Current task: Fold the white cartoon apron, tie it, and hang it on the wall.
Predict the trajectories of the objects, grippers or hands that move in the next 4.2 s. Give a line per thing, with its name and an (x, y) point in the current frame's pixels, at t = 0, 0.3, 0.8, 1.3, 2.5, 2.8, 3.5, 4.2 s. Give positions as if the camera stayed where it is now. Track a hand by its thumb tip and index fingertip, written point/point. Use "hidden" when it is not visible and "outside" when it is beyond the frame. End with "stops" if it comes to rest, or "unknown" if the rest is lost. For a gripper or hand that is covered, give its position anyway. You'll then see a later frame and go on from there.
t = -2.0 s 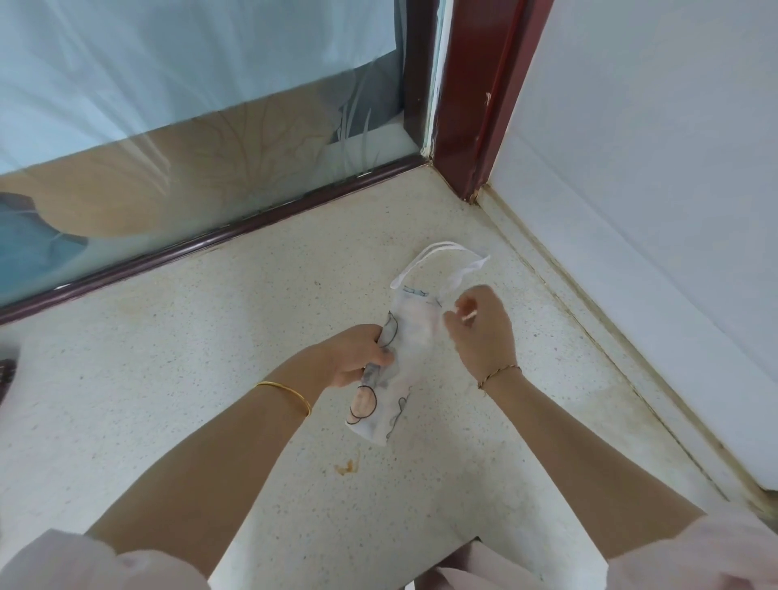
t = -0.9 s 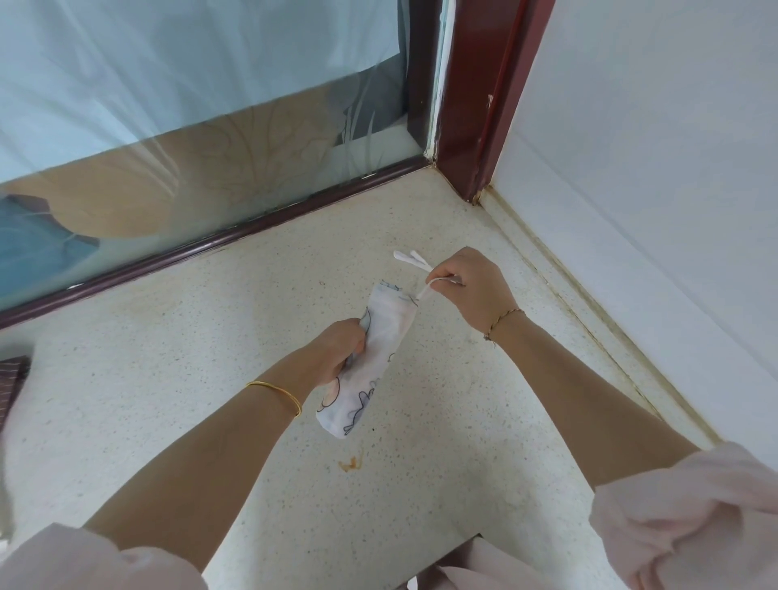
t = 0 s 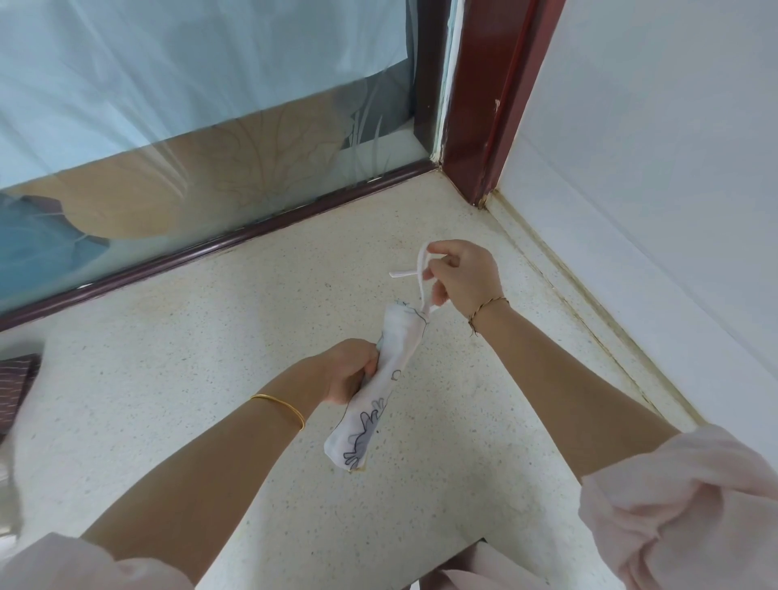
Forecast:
white cartoon apron: (377, 387) (381, 380) (390, 368) (389, 360) (398, 355) (388, 342) (406, 323) (404, 384)
left hand: (364, 378)/(375, 364) (370, 376)/(386, 364) (385, 363)/(398, 355) (387, 347)/(398, 345) (399, 340)/(409, 341) (376, 335)/(380, 325) (390, 324)/(381, 312) (416, 360)/(419, 373)
right hand: (440, 263)/(428, 249) (430, 297)/(419, 294) (441, 308)/(437, 316) (459, 333)/(458, 320) (427, 312)/(415, 318) (456, 333)/(446, 334) (410, 350)/(427, 359) (424, 394)/(429, 387)

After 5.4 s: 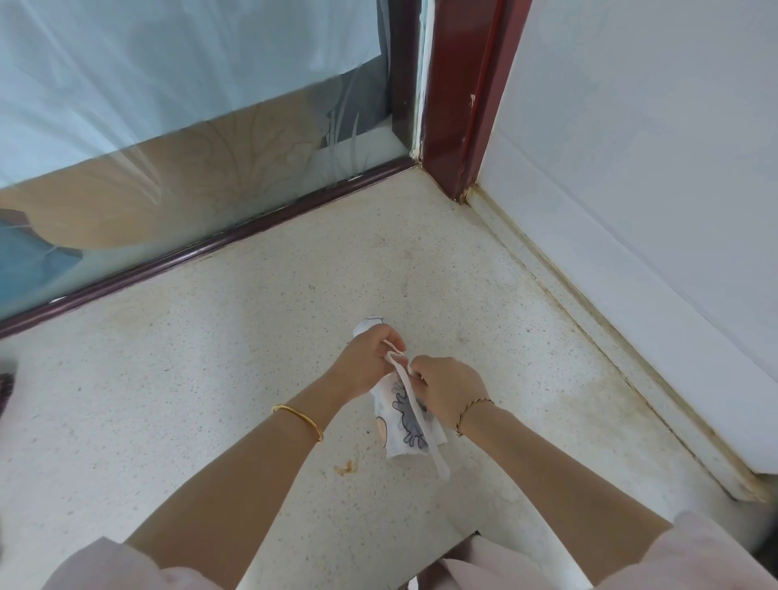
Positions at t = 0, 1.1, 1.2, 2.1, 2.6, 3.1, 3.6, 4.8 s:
white cartoon apron: (400, 399) (392, 418) (390, 420) (384, 412) (386, 414) (381, 416) (379, 416) (399, 423)
left hand: (402, 358)/(404, 353) (399, 354)/(405, 355) (397, 357)/(403, 356) (387, 360)/(385, 362) (391, 368)/(390, 366) (361, 375)/(356, 385) (384, 366)/(377, 372) (398, 369)/(394, 360)
right hand: (407, 370)/(422, 383) (418, 357)/(403, 358) (419, 363)/(399, 358) (432, 352)/(436, 354) (408, 373)/(418, 383) (430, 376)/(434, 379) (428, 367)/(422, 368) (395, 391)/(406, 396)

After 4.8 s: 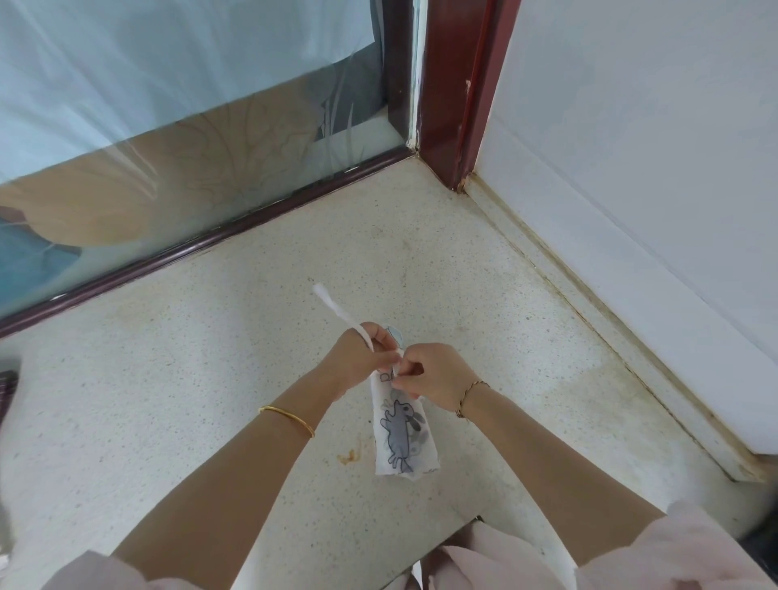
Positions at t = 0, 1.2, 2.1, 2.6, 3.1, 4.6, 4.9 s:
white cartoon apron: (400, 411) (374, 402) (387, 387) (393, 382) (391, 375) hidden hidden
left hand: (398, 358)/(394, 350) (397, 344)/(390, 345) (393, 356)/(386, 362) (395, 347)/(388, 359) (381, 341)/(377, 354) unknown
right hand: (396, 380)/(406, 384) (414, 348)/(400, 350) (437, 338)/(442, 332) (465, 337)/(463, 319) (471, 312)/(459, 313) unknown

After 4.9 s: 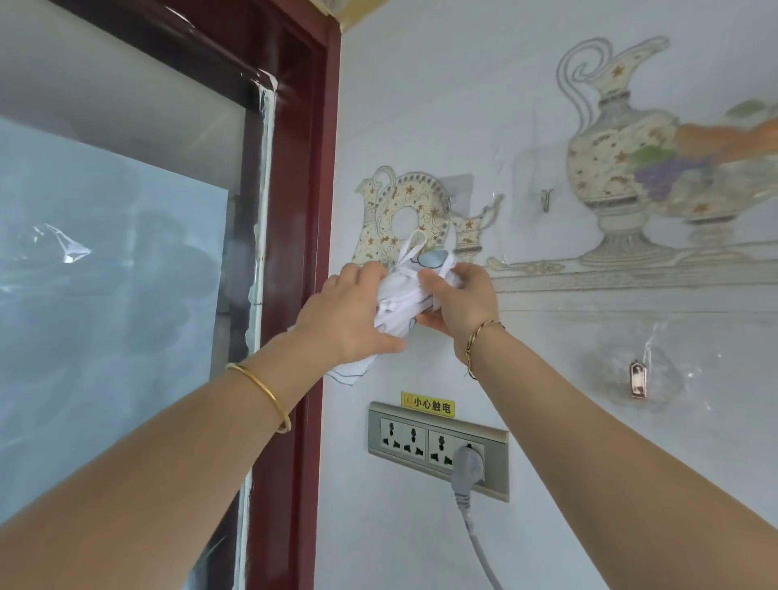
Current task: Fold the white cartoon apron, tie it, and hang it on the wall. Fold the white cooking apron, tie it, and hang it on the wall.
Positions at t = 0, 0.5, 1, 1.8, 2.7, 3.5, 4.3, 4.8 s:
white cartoon apron: (391, 307) (423, 257) (432, 294) (366, 399) hidden hidden hidden hidden
left hand: (404, 342)/(385, 272) (421, 277)/(413, 233) (439, 319)/(423, 266) outside unknown
right hand: (423, 269)/(446, 265) (453, 225)/(477, 210) (450, 254)/(477, 234) outside unknown

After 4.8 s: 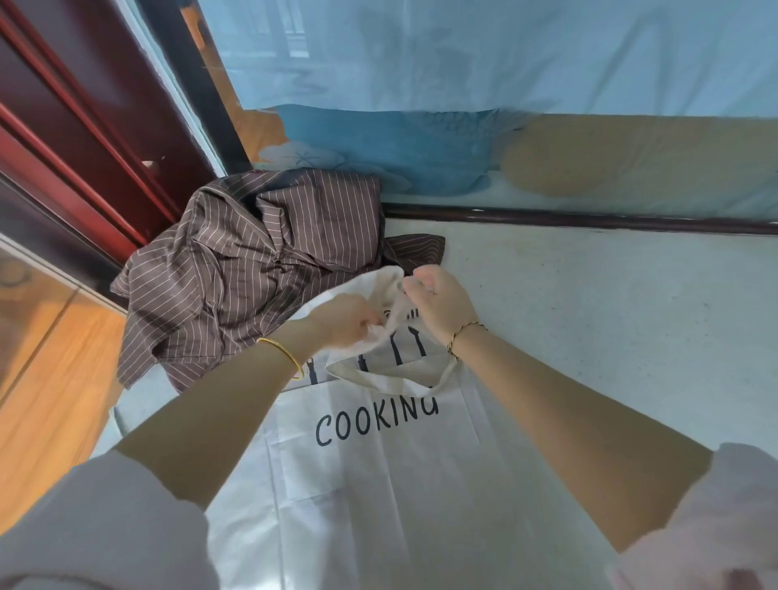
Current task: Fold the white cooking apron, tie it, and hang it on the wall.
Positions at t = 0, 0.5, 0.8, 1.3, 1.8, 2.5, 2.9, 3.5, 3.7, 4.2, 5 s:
white cooking apron: (371, 444) outside outside hidden hidden outside hidden outside outside outside outside
left hand: (364, 319)/(373, 327) (452, 432)/(488, 464) outside outside outside outside outside (593, 234)/(695, 247) unknown
right hand: (407, 278)/(403, 285) (523, 373)/(498, 367) (752, 512)/(741, 523) outside outside outside outside outside/(766, 226) unknown

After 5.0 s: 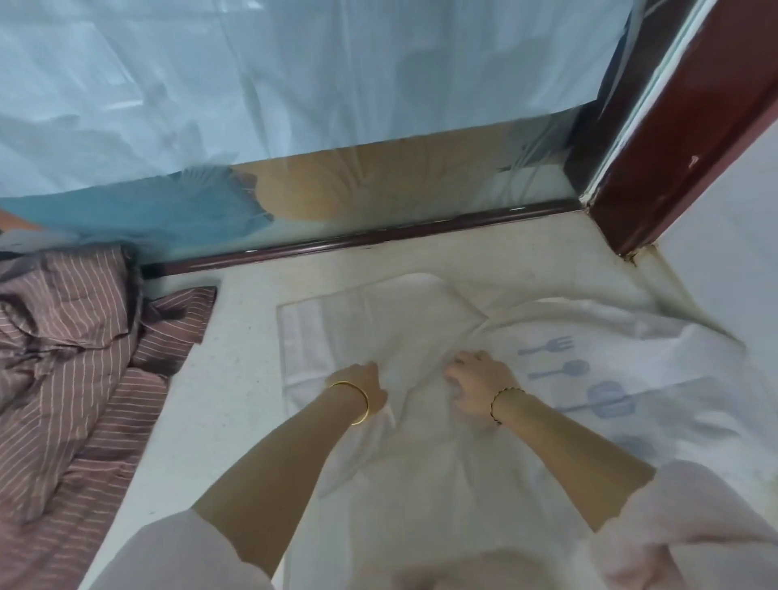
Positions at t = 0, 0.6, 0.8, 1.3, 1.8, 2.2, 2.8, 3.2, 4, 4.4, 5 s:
white cooking apron: (468, 438) (411, 416) (398, 404) (406, 390) (401, 440) (405, 436) (399, 405) (406, 473) (411, 474) (414, 491) (364, 371)
left hand: (380, 386)/(370, 367) (319, 350)/(310, 313) (291, 351)/(283, 316) (390, 385)/(389, 350) (463, 556)/(451, 506) (420, 468)/(418, 468) (394, 424)/(398, 425) (431, 583)/(422, 571) (420, 576)/(417, 566) outside (291, 308)/(296, 309)
right hand: (455, 396)/(447, 373) (470, 275)/(472, 286) (538, 231)/(537, 227) (530, 384)/(523, 374) (569, 532)/(584, 523) (508, 527)/(502, 519) (472, 488)/(470, 476) (569, 548)/(573, 511) outside/(513, 579) outside/(569, 589) (464, 283)/(458, 286)

